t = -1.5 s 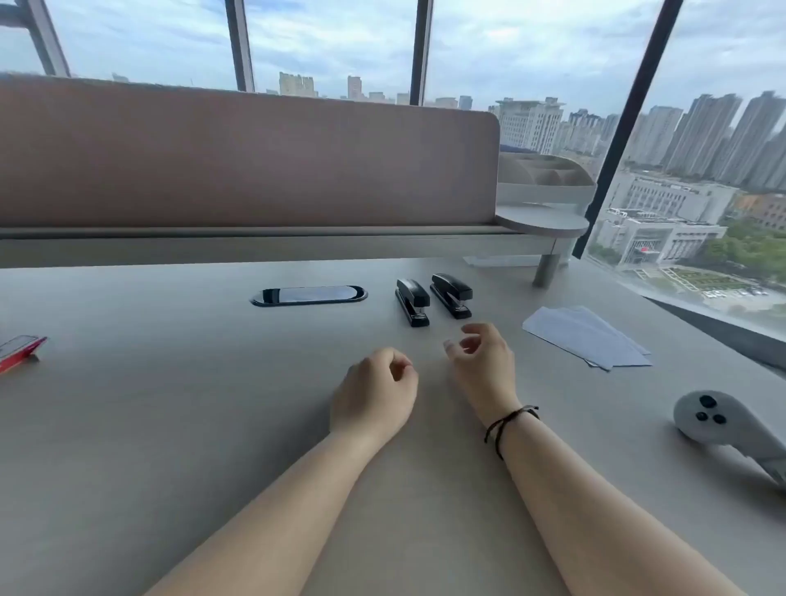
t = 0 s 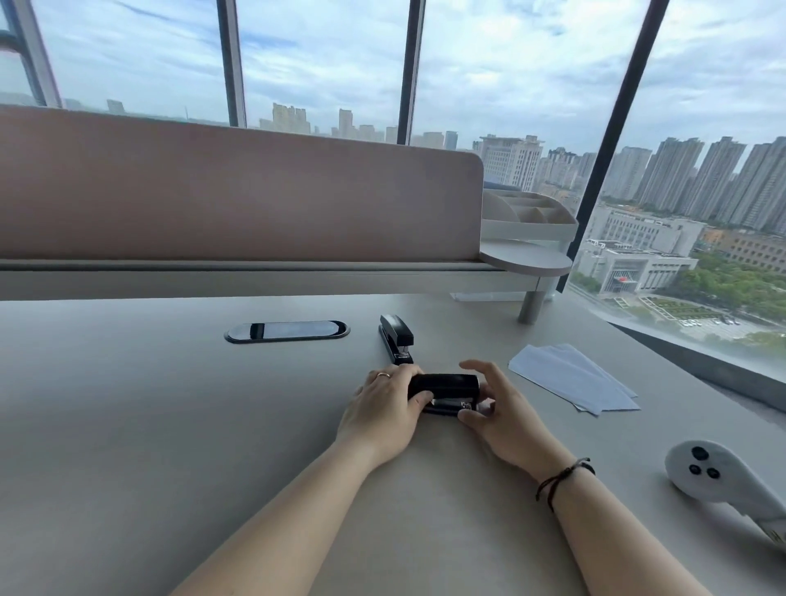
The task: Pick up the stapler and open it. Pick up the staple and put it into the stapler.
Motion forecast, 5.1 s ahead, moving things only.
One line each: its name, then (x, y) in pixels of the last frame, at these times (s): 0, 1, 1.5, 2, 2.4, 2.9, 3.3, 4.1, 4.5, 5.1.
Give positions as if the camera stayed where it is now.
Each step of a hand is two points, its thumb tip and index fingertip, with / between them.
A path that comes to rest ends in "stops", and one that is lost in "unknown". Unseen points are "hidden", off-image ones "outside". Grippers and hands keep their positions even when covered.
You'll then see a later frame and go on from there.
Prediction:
black stapler: (442, 393) outside outside outside outside outside outside hidden hidden hidden
left hand: (429, 387)/(421, 372) outside outside outside outside outside outside outside outside outside
right hand: (465, 412)/(459, 368) outside outside outside outside outside outside outside outside/(5, 369) outside

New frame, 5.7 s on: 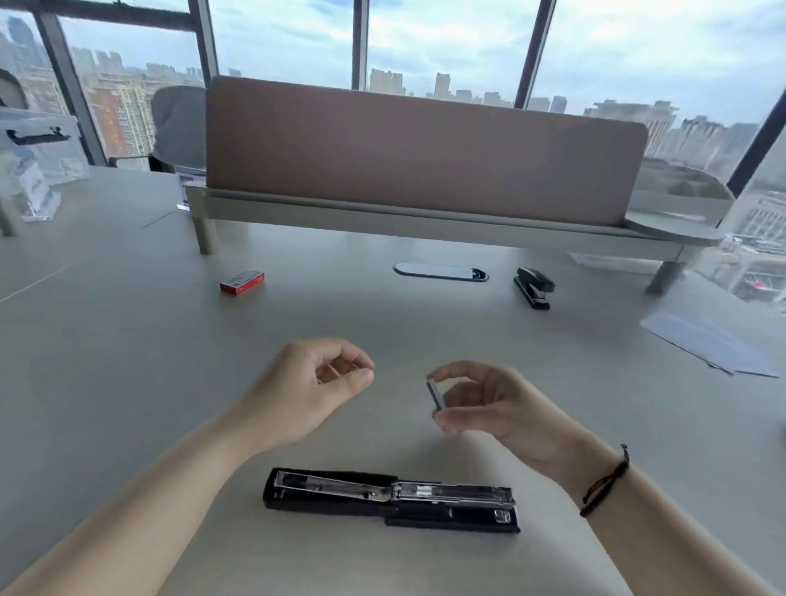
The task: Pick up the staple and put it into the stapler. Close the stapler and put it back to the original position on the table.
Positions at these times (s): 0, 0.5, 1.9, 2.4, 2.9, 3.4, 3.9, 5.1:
black stapler: (392, 499) (392, 499) (392, 499) (407, 498) (412, 499) (418, 494) (388, 488) (423, 474)
silver strip of staples: (435, 394) (480, 448) (463, 486) (467, 490) (479, 491) (493, 491) (488, 495) hidden
left hand: (369, 373)/(372, 376) (477, 440)/(470, 424) (461, 498)/(467, 466) (461, 502)/(453, 498) (470, 511)/(471, 500) (475, 522)/(497, 473) (365, 527)/(366, 491) (462, 502)/(471, 472)
right hand: (436, 428)/(425, 388) (477, 472)/(495, 431) (484, 498)/(486, 487) (482, 502)/(484, 486) (480, 515)/(484, 486) (476, 518)/(476, 486) (470, 516)/(479, 502) (486, 517)/(503, 458)

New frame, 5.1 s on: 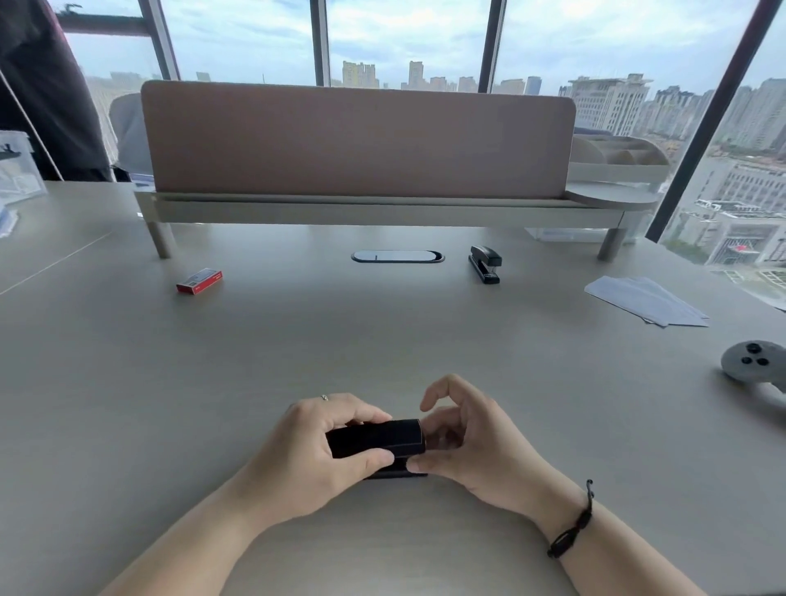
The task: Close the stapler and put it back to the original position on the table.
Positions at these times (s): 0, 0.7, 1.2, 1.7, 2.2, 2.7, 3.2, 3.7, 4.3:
black stapler: (378, 445) (372, 448) (381, 446) (387, 446) (409, 428) (440, 401) (480, 319) (473, 267) (476, 262)
left hand: (386, 457)/(393, 429) (374, 462)/(379, 414) (372, 433)/(388, 425) (376, 431)/(387, 406) (394, 433)/(406, 393) (431, 437)/(432, 368) (478, 352)/(471, 303) (477, 288)/(467, 252) (463, 283)/(453, 258)
right hand: (411, 469)/(424, 415) (406, 486)/(407, 442) (409, 456)/(395, 441) (407, 479)/(399, 441) (423, 475)/(419, 414) (449, 446)/(447, 381) (490, 349)/(490, 318) (481, 286)/(491, 273) (479, 289)/(489, 292)

